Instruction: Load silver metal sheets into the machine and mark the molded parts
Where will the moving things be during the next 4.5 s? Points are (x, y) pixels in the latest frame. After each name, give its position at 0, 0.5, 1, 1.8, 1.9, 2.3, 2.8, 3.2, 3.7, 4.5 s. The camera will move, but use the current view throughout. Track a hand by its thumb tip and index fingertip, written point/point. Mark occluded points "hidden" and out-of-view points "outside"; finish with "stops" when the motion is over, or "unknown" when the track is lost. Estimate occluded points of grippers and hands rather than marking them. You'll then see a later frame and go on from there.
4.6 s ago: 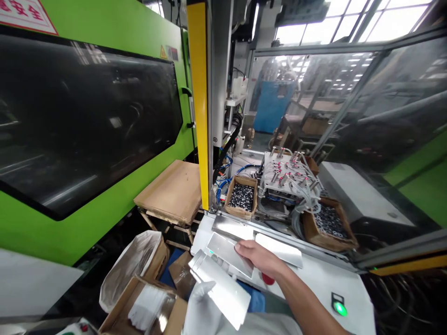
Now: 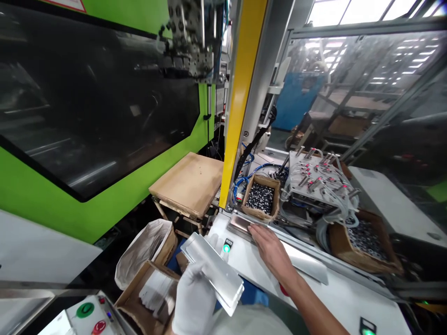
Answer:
stack of silver metal sheets: (214, 272) (217, 275) (229, 273) (240, 294) (237, 299) (194, 267) (206, 279) (210, 281) (201, 257) (211, 261)
silver metal sheet: hidden (231, 277) (252, 232) stops
silver metal sheet: hidden hidden hidden (227, 258) (227, 264) (242, 273) (241, 274) (245, 278) (242, 278) (255, 279)
left hand: (204, 262)/(208, 242) (221, 262)/(210, 242) (225, 269)/(223, 258) (230, 249)/(231, 251) (223, 243)/(229, 250) (186, 235)/(189, 232) (213, 246)/(202, 236) (217, 247)/(205, 237) (223, 244)/(206, 231) (225, 242)/(210, 231)
right hand: (259, 238)/(246, 228) (245, 259)/(237, 246) (258, 229)/(252, 230) (241, 259)/(242, 264) (240, 261)/(243, 269) (256, 267)/(256, 277) (250, 269)/(250, 276) (249, 269)/(249, 276) (246, 269)/(249, 278) (260, 272)/(257, 279)

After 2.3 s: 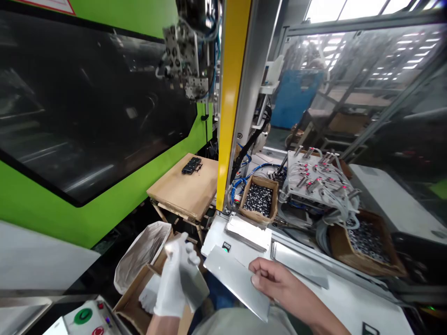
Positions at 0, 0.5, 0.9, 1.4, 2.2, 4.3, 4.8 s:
stack of silver metal sheets: (189, 274) (202, 286) (205, 289) (195, 264) (204, 270) hidden hidden
silver metal sheet: (237, 281) (236, 282) (240, 287) (237, 286) (250, 288) (289, 233) (286, 230)
left hand: (180, 241)/(185, 237) (209, 252)/(198, 241) (212, 253)/(201, 242) (218, 251)/(201, 236) (219, 249)/(205, 236) unknown
right hand: (252, 274)/(253, 284) (246, 278)/(246, 283) (244, 277)/(245, 284) (241, 277)/(245, 286) (255, 282)/(253, 287) (295, 237)/(287, 236) (293, 236)/(288, 234)

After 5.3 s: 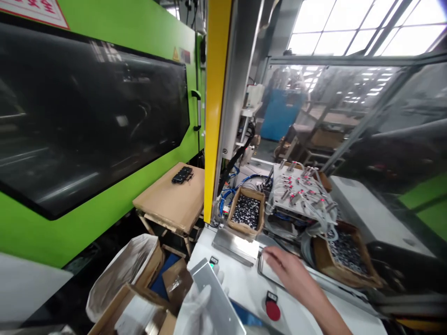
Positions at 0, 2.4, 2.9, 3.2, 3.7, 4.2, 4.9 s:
stack of silver metal sheets: (218, 300) (216, 288) (213, 274) (218, 284) (226, 284) (233, 247) (231, 244)
left hand: (199, 284)/(208, 270) (216, 290)/(209, 263) unknown
right hand: (263, 255)/(260, 257) (239, 252)/(234, 248) (229, 289)/(214, 277) (239, 268)/(229, 263) (231, 267)/(233, 285) (243, 257)/(236, 253) (244, 259)/(236, 249)

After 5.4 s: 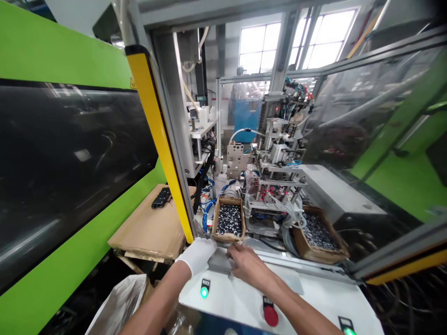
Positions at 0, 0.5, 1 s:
left hand: (205, 259)/(211, 254) (204, 260)/(211, 255) (258, 276)/(258, 267)
right hand: (238, 270)/(229, 259) (235, 269)/(229, 260) (295, 288)/(282, 279)

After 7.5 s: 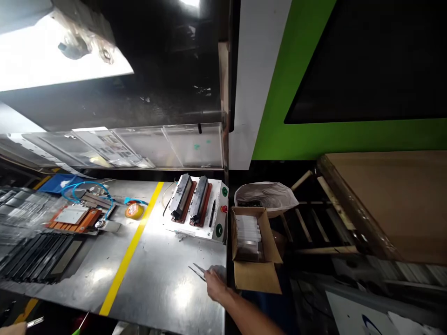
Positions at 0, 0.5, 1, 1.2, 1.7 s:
metal tweezers: (199, 272) (213, 244) (228, 216) (218, 189) (202, 189)

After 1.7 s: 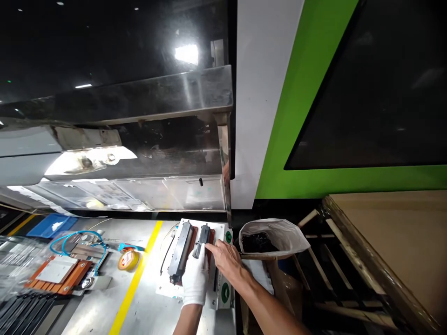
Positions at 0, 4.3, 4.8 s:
black molded part with metal insert: (180, 249) outside outside
right hand: (216, 249)/(207, 249) outside unknown

